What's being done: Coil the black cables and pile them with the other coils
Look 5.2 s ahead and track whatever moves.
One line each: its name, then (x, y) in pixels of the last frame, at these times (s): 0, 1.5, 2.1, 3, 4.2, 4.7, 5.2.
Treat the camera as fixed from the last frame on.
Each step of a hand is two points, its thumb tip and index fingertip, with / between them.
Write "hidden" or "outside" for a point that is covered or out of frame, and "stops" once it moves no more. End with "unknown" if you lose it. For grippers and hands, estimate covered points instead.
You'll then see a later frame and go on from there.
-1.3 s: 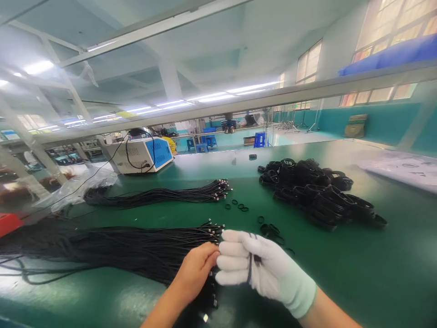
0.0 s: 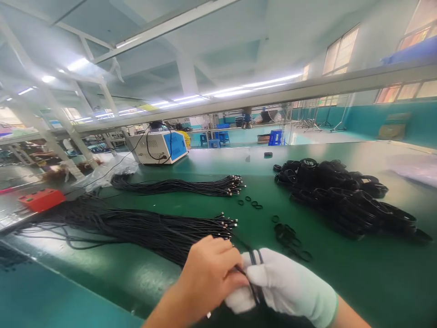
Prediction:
black USB cable: (255, 278) (258, 258) (252, 258) (249, 301) (246, 283) (255, 289) (246, 293)
left hand: (244, 270)/(240, 272) (225, 245)/(231, 253) (243, 263)/(237, 270) (241, 271)/(233, 272) (236, 275)/(241, 273) (245, 281)/(264, 273) (234, 271)/(252, 274)
right hand: (249, 274)/(238, 271) (257, 239)/(242, 228) (242, 247)/(234, 243) (243, 281)/(227, 291) (243, 305)/(230, 301) (249, 316)/(234, 307) (268, 279)/(251, 247)

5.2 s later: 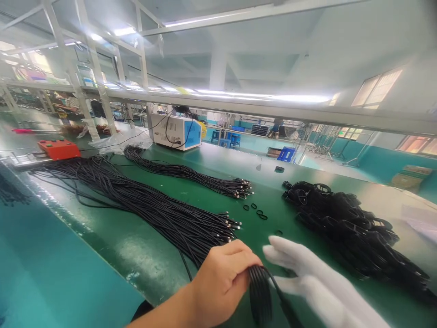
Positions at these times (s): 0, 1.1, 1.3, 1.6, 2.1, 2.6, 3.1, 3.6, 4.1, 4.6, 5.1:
black USB cable: (261, 293) (259, 271) (256, 274) (257, 272) (328, 245) (338, 246) (297, 245) (298, 253) (286, 255) (259, 262) (287, 262)
small black elastic band: hidden hidden hidden hidden hidden (287, 244) (273, 237) (260, 242) (260, 272) (266, 282) (266, 278)
left hand: (251, 269)/(268, 277) (249, 253)/(252, 252) (249, 257)/(249, 255) (251, 258)/(250, 254) (262, 234)/(263, 238) (282, 243)/(283, 245) (275, 235)/(270, 237) (256, 237)/(254, 243) (257, 284)/(262, 269) (267, 300)/(267, 258) (250, 271)/(252, 287)
right hand: (290, 287)/(269, 251) (254, 267)/(236, 264) (248, 275)/(237, 277) (245, 274)/(239, 278) (324, 227)/(313, 225) (335, 227)/(324, 224) (286, 234)/(283, 229) (305, 264)/(280, 251) (281, 247)/(268, 244) (250, 283)/(244, 243) (278, 285)/(267, 254)

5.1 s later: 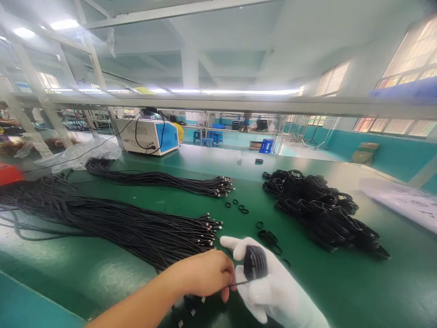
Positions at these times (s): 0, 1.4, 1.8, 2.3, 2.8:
black USB cable: (255, 262) (235, 253) (235, 256) (230, 259) (235, 262)
left hand: (227, 278)/(229, 295) (236, 258)/(233, 258) (235, 254)/(231, 260) (220, 249)/(233, 245) (226, 256)/(235, 240)
right hand: (245, 292)/(237, 258) (230, 272)/(226, 249) (233, 267)/(224, 253) (228, 277)/(219, 250) (239, 247)/(216, 268)

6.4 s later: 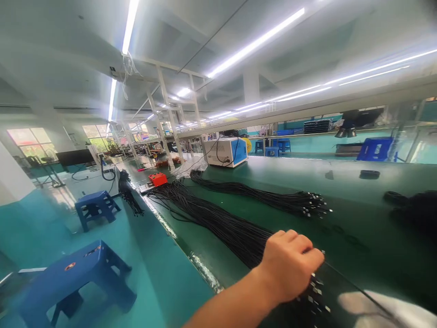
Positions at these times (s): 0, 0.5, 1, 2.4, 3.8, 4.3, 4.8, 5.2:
black USB cable: (345, 279) (299, 252) (351, 278) outside (422, 318) outside (411, 305) outside
left hand: (312, 259)/(314, 264) (249, 208)/(249, 212) (229, 200)/(233, 194) outside (322, 277)/(324, 288) (374, 310)/(363, 303) (352, 306)/(354, 318) (353, 327)/(346, 324)

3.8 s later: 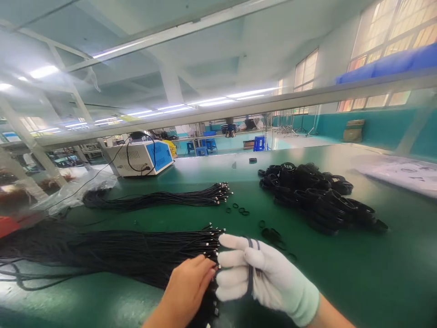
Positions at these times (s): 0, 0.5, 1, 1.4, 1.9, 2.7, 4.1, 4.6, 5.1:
black USB cable: (251, 267) (238, 309) (249, 260) (231, 320) (236, 288) (227, 298) (219, 298) (229, 318) outside
left hand: (212, 270)/(216, 278) (232, 281)/(228, 278) (226, 284)/(230, 292) (219, 310)/(216, 310) (208, 274)/(217, 282) (225, 299)/(213, 291) unknown
right hand: (254, 255)/(235, 248) (235, 313)/(219, 311) (242, 241)/(232, 234) (223, 323)/outside (232, 269)/(217, 257) (217, 300)/(212, 294) outside (268, 255)/(245, 254) (209, 299)/(189, 304)

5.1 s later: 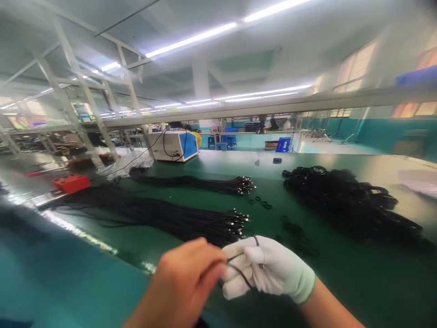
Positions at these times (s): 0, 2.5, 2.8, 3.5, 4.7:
black USB cable: (244, 272) (249, 275) (246, 273) (248, 276) (244, 303)
left hand: (218, 277)/(226, 279) (231, 299)/(234, 317) (223, 307)/(227, 319) (222, 302)/(231, 304) (226, 269)/(233, 275)
right hand: (249, 245)/(231, 248) (248, 254)/(238, 250) (236, 259)/(228, 247) (244, 254)/(237, 250) (233, 290)/(222, 295)

